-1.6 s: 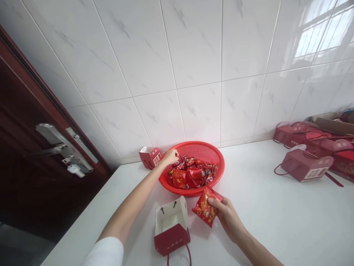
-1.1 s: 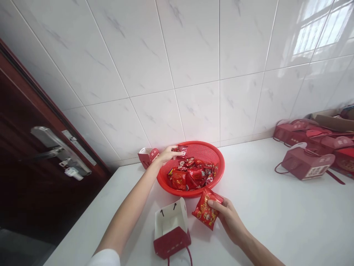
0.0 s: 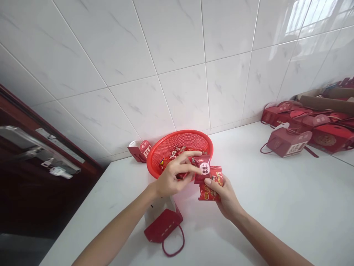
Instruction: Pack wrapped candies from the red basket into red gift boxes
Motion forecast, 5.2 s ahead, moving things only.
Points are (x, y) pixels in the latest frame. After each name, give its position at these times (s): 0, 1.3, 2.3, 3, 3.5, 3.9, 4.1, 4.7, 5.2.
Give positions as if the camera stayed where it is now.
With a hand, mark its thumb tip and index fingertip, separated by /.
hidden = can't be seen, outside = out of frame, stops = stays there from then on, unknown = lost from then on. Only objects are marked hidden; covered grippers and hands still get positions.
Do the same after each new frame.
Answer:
dark red candy packet with white circle: (203, 168) (200, 176) (200, 178) (199, 179) (199, 179) (199, 179) (198, 179) (189, 163) (168, 153)
left hand: (192, 173)/(201, 176) (198, 167)/(191, 179) (198, 169)/(187, 182) (197, 170)/(185, 183) (197, 170)/(186, 182) (197, 170)/(186, 183) (197, 170)/(186, 183) (186, 157)/(175, 169) (169, 146)/(174, 147)
right hand: (205, 178)/(202, 173) (202, 186)/(199, 179) (201, 189)/(197, 181) (200, 190)/(197, 181) (200, 191)/(197, 182) (200, 191)/(197, 182) (200, 190)/(197, 182) (201, 187)/(198, 182) (204, 181)/(202, 177)

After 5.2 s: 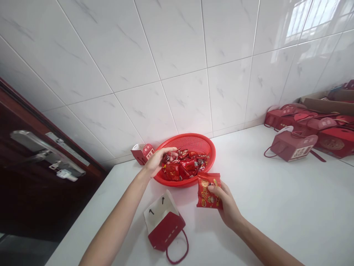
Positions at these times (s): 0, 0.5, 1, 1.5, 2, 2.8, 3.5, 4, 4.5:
large red and gold snack packet: (209, 191) (208, 187) (207, 188) (210, 186) (211, 185) (213, 183) (211, 184) stops
small dark red and black candy: hidden (194, 172) (196, 176) (197, 180) (203, 182) (202, 185) (199, 184) (198, 186) (198, 188)
left hand: (172, 150)/(177, 151) (199, 177)/(197, 160) (205, 183)/(204, 169) (204, 185)/(203, 179) (194, 189)/(202, 195) (204, 187)/(205, 186) (201, 184)/(201, 187) (198, 175)/(197, 180) (201, 152)/(199, 149)

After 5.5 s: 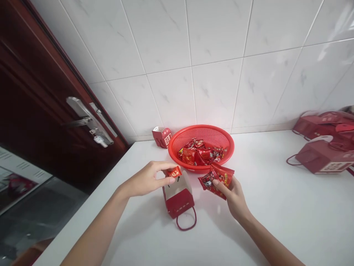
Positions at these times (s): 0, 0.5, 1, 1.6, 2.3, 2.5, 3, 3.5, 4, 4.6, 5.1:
red gift box with cord handles: (178, 195) (178, 195) (201, 210) (202, 203) (204, 201) (204, 203) (204, 206) (204, 209) (204, 208) (204, 207) (203, 203)
large red and gold snack packet: (221, 181) (218, 183) (226, 185) (226, 186) (214, 187) (213, 195) (206, 195) (204, 204) (203, 205) (202, 205) (201, 203)
small dark red and black candy: (207, 182) (205, 184) (204, 186) (196, 196) (196, 196) (196, 196) (196, 196) hidden hidden hidden hidden
small orange-red candy: (175, 172) (186, 187) (199, 205) (199, 205) (199, 205) (199, 205) (199, 205) hidden hidden hidden hidden
left hand: (177, 178)/(180, 176) (173, 195)/(178, 180) (197, 224)/(202, 181) (197, 215)/(200, 174) (198, 211)/(202, 172) (197, 212)/(202, 174) (197, 215)/(204, 177) (196, 215)/(204, 181) (195, 215)/(203, 182) (196, 214)/(204, 182) (195, 208)/(199, 178)
right hand: (214, 178)/(213, 173) (211, 181)/(211, 177) (212, 187)/(214, 178) (215, 186)/(215, 178) (214, 190)/(213, 175) (214, 192)/(210, 185) (214, 191)/(220, 201) (210, 197)/(209, 202) (213, 196)/(207, 202) (209, 194)/(200, 198) (213, 187)/(208, 187)

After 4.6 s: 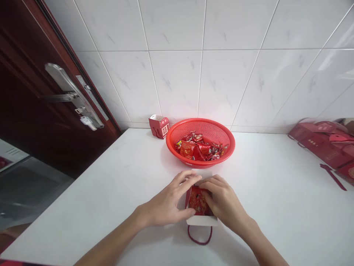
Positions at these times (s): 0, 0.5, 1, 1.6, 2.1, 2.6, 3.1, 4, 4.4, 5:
red gift box with cord handles: (200, 203) (200, 199) (196, 190) (195, 191) (195, 190) (193, 191) (192, 193) (189, 188) (192, 191) (192, 192)
left hand: (192, 210)/(202, 178) (191, 203)/(198, 174) (179, 181)/(185, 167) (186, 185)/(192, 182) (194, 186)/(195, 170) (187, 187)/(191, 174) (191, 190)/(196, 180) (187, 182)/(189, 172) (186, 175)/(189, 169) (180, 166)/(175, 175)
right hand: (206, 190)/(196, 193) (212, 184)/(207, 184) (214, 180)/(209, 178) (211, 180)/(208, 167) (203, 189)/(199, 185) (202, 192)/(197, 189) (203, 185)/(201, 176) (204, 189)/(202, 176) (197, 194)/(198, 187) (197, 195)/(197, 188)

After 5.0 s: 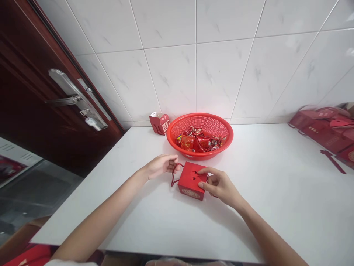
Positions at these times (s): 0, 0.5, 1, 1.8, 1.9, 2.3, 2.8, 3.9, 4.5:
red gift box with cord handles: (192, 181) (187, 180) (190, 180) (209, 178) (209, 176) (217, 170) (220, 169) (230, 166) (262, 149)
left hand: (180, 158)/(176, 166) (183, 164)/(186, 159) (190, 180)/(198, 165) (215, 168)/(214, 148) (212, 162)/(212, 144) (206, 152)/(205, 147) (221, 157)/(215, 154) (227, 162)/(225, 158) (197, 155)/(196, 157)
right hand: (197, 183)/(198, 177) (198, 180)/(198, 175) (214, 169)/(213, 160) (205, 159)/(200, 149) (204, 153)/(201, 143) (211, 137)/(210, 132) (217, 135)/(215, 131) (238, 150)/(226, 145) (276, 129)/(272, 126)

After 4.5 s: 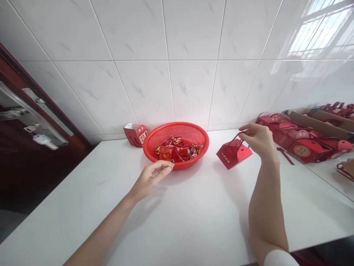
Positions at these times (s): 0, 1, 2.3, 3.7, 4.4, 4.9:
red gift box with cord handles: (234, 154) (259, 149) stops
red snack packet with yellow emblem: hidden hidden hidden (166, 139) (174, 151) (174, 151)
left hand: (173, 167)/(175, 169) (165, 175)/(167, 177) (132, 184)/(135, 187) (166, 138)/(162, 138) (172, 144)/(173, 140) (149, 159)/(152, 153)
right hand: (241, 135)/(238, 133) (242, 137)/(240, 134) (234, 155)/(243, 146) (188, 185)/(183, 187) (188, 186)/(184, 189) (188, 186)/(184, 190)

